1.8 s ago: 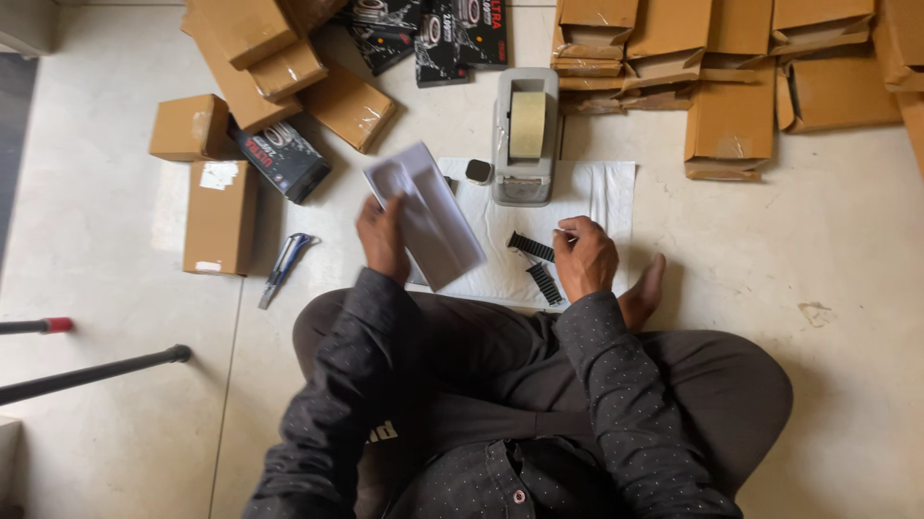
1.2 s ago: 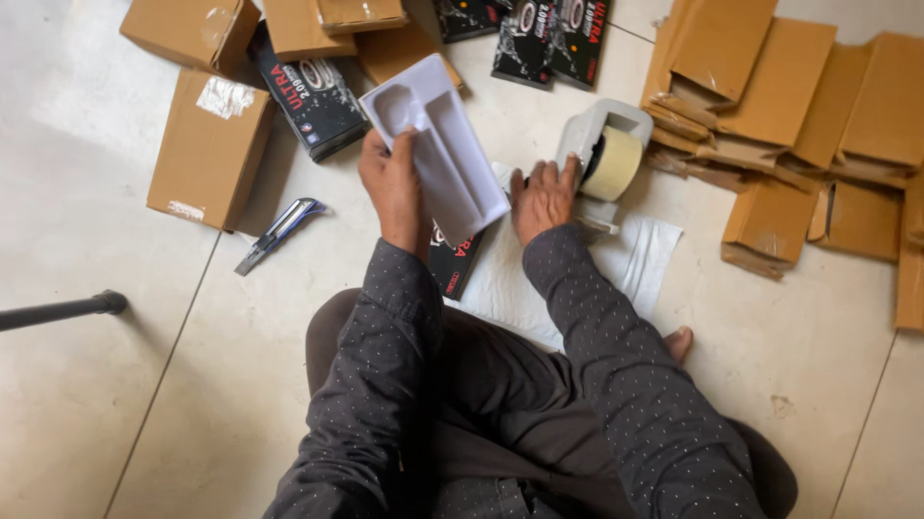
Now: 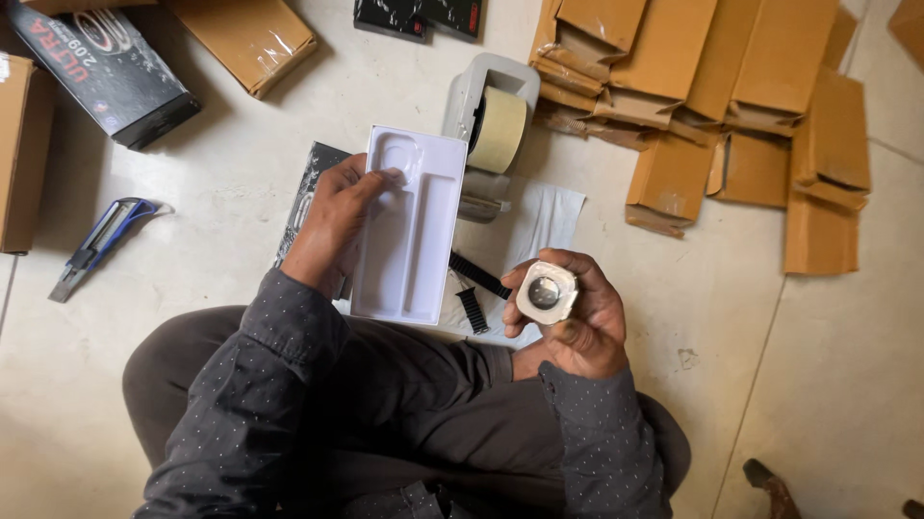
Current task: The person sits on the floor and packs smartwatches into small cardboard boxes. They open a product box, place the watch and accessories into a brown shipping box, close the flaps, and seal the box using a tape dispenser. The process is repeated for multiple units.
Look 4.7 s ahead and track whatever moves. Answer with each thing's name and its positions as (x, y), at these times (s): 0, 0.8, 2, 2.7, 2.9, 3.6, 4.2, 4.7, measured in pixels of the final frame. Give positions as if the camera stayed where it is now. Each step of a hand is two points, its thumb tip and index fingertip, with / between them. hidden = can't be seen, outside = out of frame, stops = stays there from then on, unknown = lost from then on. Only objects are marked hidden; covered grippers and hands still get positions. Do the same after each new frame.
white watch box tray: (409, 226) (404, 222) (406, 224) (415, 227) (421, 233) (428, 245) (441, 255) (481, 276)
smartwatch body: (546, 293) (561, 288) (513, 279) (510, 273) (519, 268) (547, 261) (538, 264) (531, 260)
left hand: (388, 174)/(396, 180) (382, 169)/(390, 183) (382, 175)/(390, 190) (392, 177)/(401, 190) (400, 179)/(406, 196) (411, 192)/(417, 208) (426, 198)/(428, 219) (464, 229)/(474, 226)
right hand: (551, 320)/(545, 248) (588, 307)/(543, 250) (570, 249)/(493, 231) (538, 260)/(507, 254) (550, 261)/(522, 251) (537, 261)/(555, 251) (532, 262)/(544, 252) (521, 256)/(544, 236)

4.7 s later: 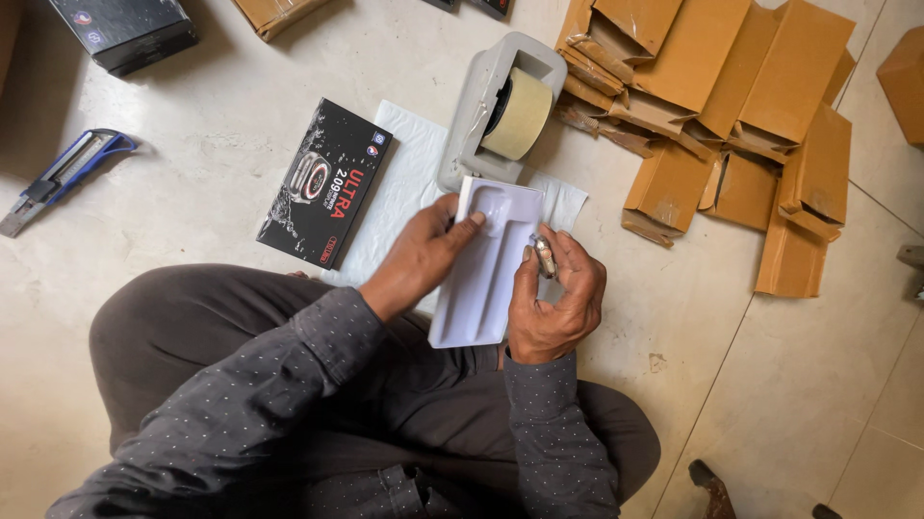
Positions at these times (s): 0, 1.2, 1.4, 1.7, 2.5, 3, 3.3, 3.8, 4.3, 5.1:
white watch box tray: (487, 264) (516, 291) (518, 290) (518, 290) (409, 150) (416, 159) (400, 146) (469, 211) (388, 124) (383, 119)
smartwatch body: (543, 257) (516, 238) (515, 236) (513, 234) (369, 95) (382, 92) (362, 79) (448, 149) (341, 57) (330, 55)
long black ribbed strap: (487, 258) (487, 258) (487, 258) (487, 258) (487, 258) (474, 262) (499, 266) (492, 243) (426, 142) (413, 139)
black strap with buckle: (464, 301) (464, 301) (464, 301) (464, 301) (464, 301) (464, 301) (464, 301) (464, 301) (464, 301) (486, 261)
left hand: (480, 214)/(485, 211) (503, 244)/(516, 241) (503, 240)/(515, 241) (499, 237)/(517, 237) (383, 115)/(383, 108) (392, 110)/(386, 101) (375, 99)/(370, 95) (454, 163)/(452, 157) (356, 85)/(351, 83) (347, 77)/(342, 72)
right hand: (534, 251)/(565, 237) (548, 263)/(547, 250) (557, 276)/(544, 257) (540, 278)/(532, 254) (570, 255)/(573, 250) (473, 257)/(487, 244) (499, 263)/(514, 256) (500, 237)/(505, 237) (500, 251)/(518, 262) (494, 249)/(504, 228)

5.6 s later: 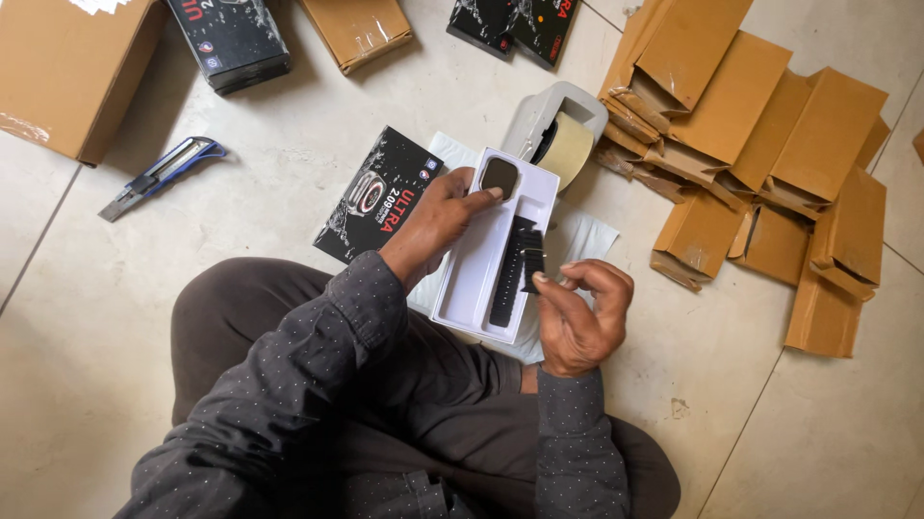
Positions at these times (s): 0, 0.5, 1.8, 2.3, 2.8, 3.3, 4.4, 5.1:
white watch box tray: (497, 245) (501, 221) (497, 223) (497, 225) (505, 263) (500, 262) (473, 191) (499, 222)
smartwatch body: (500, 179) (494, 159) (488, 159) (494, 162) (526, 203) (521, 202) (449, 128) (477, 166)
long black ribbed strap: (508, 274) (514, 238) (512, 236) (512, 240) (515, 279) (524, 261) (492, 188) (518, 212)
black strap with buckle: (531, 259) (510, 268) (542, 247) (544, 241) (533, 292) (507, 292) (506, 227) (529, 256)
white charging cable: hidden hidden hidden hidden hidden hidden (508, 285) (516, 259)
left hand: (495, 193)/(497, 193) (492, 176)/(494, 180) (490, 174)/(488, 178) (494, 177)/(492, 183) (520, 217)/(516, 207) (516, 216)/(515, 207) (454, 144)/(452, 142) (480, 180)/(482, 182)
right hand: (531, 279)/(534, 282) (517, 293)/(507, 279) (552, 274)/(560, 275) (557, 277)/(565, 256) (554, 269)/(561, 272) (553, 261)/(554, 251) (499, 286)/(515, 281) (515, 287)/(530, 280)

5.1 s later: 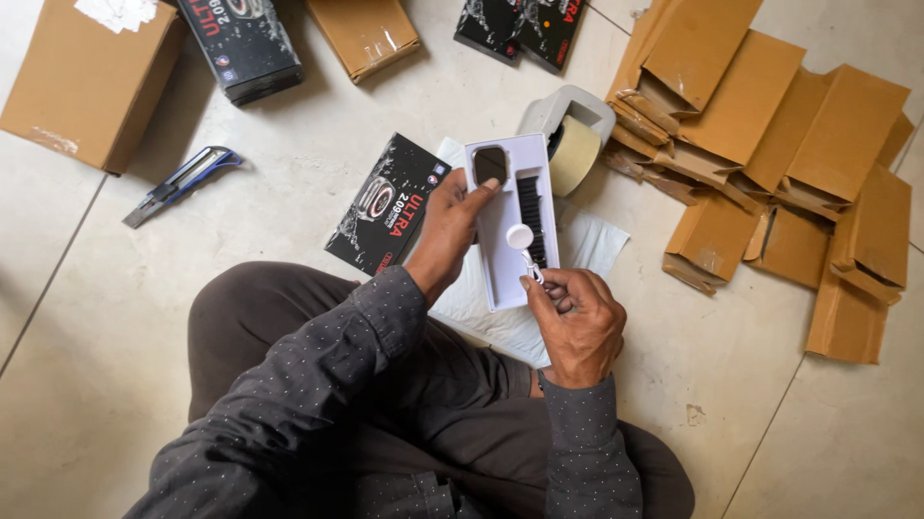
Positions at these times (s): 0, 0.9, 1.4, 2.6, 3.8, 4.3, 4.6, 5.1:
white watch box tray: (513, 221) (525, 235) (425, 120) (513, 236) (622, 215) (619, 216) (604, 224) (587, 213)
smartwatch body: (489, 166) (506, 183) (374, 78) (523, 172) (653, 164) (651, 163) (633, 170) (638, 185)
long black ribbed strap: (530, 209) (541, 222) (443, 111) (532, 238) (628, 231) (625, 233) (610, 238) (588, 235)
black strap with buckle: (537, 248) (543, 253) (468, 150) (515, 276) (593, 261) (590, 261) (577, 267) (549, 244)
white charging cable: (527, 252) (510, 251) (437, 156) (491, 254) (577, 226) (574, 227) (561, 235) (552, 207)
white paper leaflet: hidden hidden hidden hidden (368, 207) (377, 206) (366, 208) (406, 174)
black ULTRA box lid: (387, 206) (387, 206) (387, 206) (387, 206) (325, 133) (318, 136) stops
left hand: (493, 179)/(495, 182) (507, 196)/(510, 199) (385, 97)/(385, 97) (502, 167)/(507, 185) (342, 144)/(324, 61) (378, 197)/(368, 189) (365, 191)/(348, 178) (408, 148)/(398, 146)
right hand: (529, 283)/(544, 276) (517, 270)/(534, 294) (704, 278)/(723, 272) (546, 254)/(533, 240) (638, 250)/(627, 244) (629, 251)/(620, 242) (617, 251)/(606, 244) (586, 250)/(582, 235)

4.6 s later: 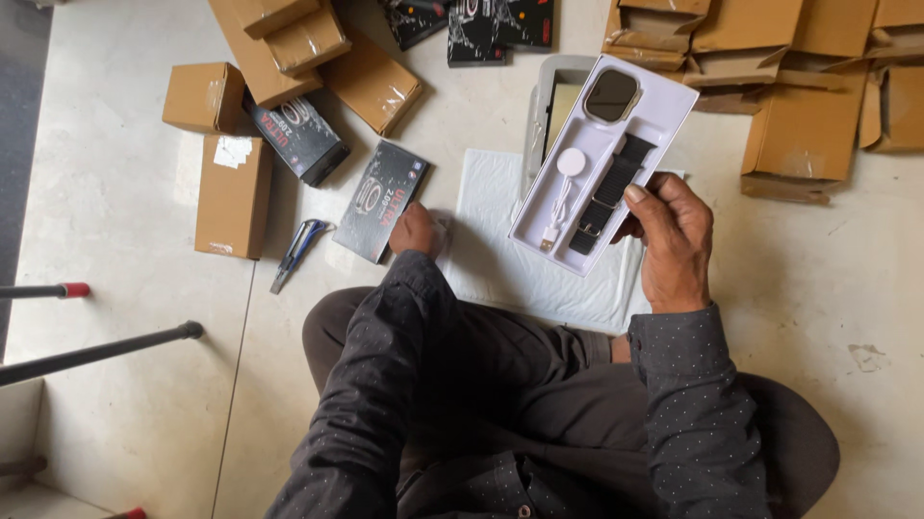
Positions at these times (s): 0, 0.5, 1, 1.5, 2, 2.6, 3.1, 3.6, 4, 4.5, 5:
white watch box tray: (605, 164) (592, 160) (579, 188) (562, 194) (564, 191) (552, 195) (569, 197) (576, 196) (590, 190) (586, 207) (592, 182)
smartwatch body: (611, 95) (635, 105) (641, 166) (609, 167) (621, 166) (592, 157) (616, 170) (627, 166) (651, 161) hidden hidden
long black ribbed strap: (619, 176) (602, 182) (579, 205) (569, 218) (565, 210) (556, 216) (581, 219) (574, 222) (589, 216) (589, 221) hidden
black strap with buckle: (593, 221) (563, 208) (539, 206) (531, 225) (526, 215) (514, 229) (525, 230) (536, 231) (544, 221) (541, 234) hidden
white charging cable: (562, 195) (551, 170) (554, 177) (544, 182) (535, 187) hidden hidden (504, 209) (513, 195) hidden hidden
white paper leaflet: (439, 234) (438, 194) (467, 174) (539, 196) (257, 107) (542, 189) (559, 189) (561, 202) (577, 193) (584, 204) hidden
black ULTRA box lid: (381, 200) (381, 200) (381, 200) (381, 200) (381, 200) (381, 200) (381, 200) (381, 200) (373, 182) (570, 155) (592, 166)
left hand: (436, 220)/(421, 214) (435, 172)/(430, 173) (467, 154)/(477, 159) (553, 189)/(541, 179) (241, 101)/(266, 77) (545, 177)/(533, 168) (555, 181)/(552, 162) (511, 149)/(495, 132) (396, 183)/(350, 153) (579, 197)/(576, 94) (618, 247)/(634, 115)
right hand: (632, 187)/(619, 184) (603, 198)/(598, 185) (570, 221)/(573, 208) (550, 234)/(552, 218) (559, 226)/(560, 213) (545, 227)/(546, 217) (560, 220)/(558, 210) (574, 213)/(573, 202) (587, 205)/(588, 195) (583, 215)/(575, 205) (564, 232)/(566, 207)

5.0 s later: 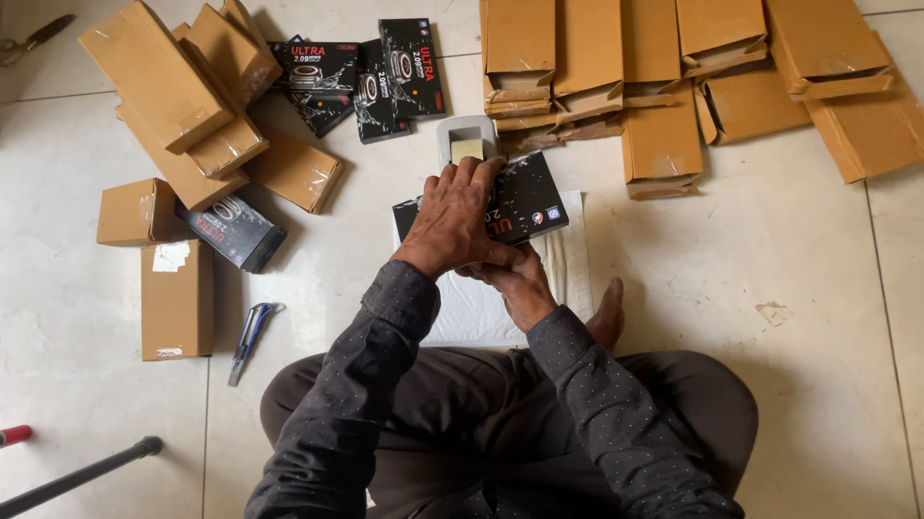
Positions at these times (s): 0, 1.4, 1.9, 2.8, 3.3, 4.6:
black ULTRA box lid: (482, 205) (447, 279) (477, 275) (454, 273) stops
open-ended brown shipping box: (588, 48) (588, 48) (588, 48) (588, 48) (588, 48) (516, 258)
left hand: (515, 264)/(498, 159) (452, 250)/(427, 261) (446, 268)/(431, 264) (492, 364)/(481, 343) (503, 361)/(486, 361) (444, 298)/(436, 292)
right hand: (475, 263)/(472, 243) (479, 264)/(488, 258) (501, 265)/(535, 245) (492, 266)/(498, 254) (579, 96)/(575, 131) (474, 263)/(480, 245)

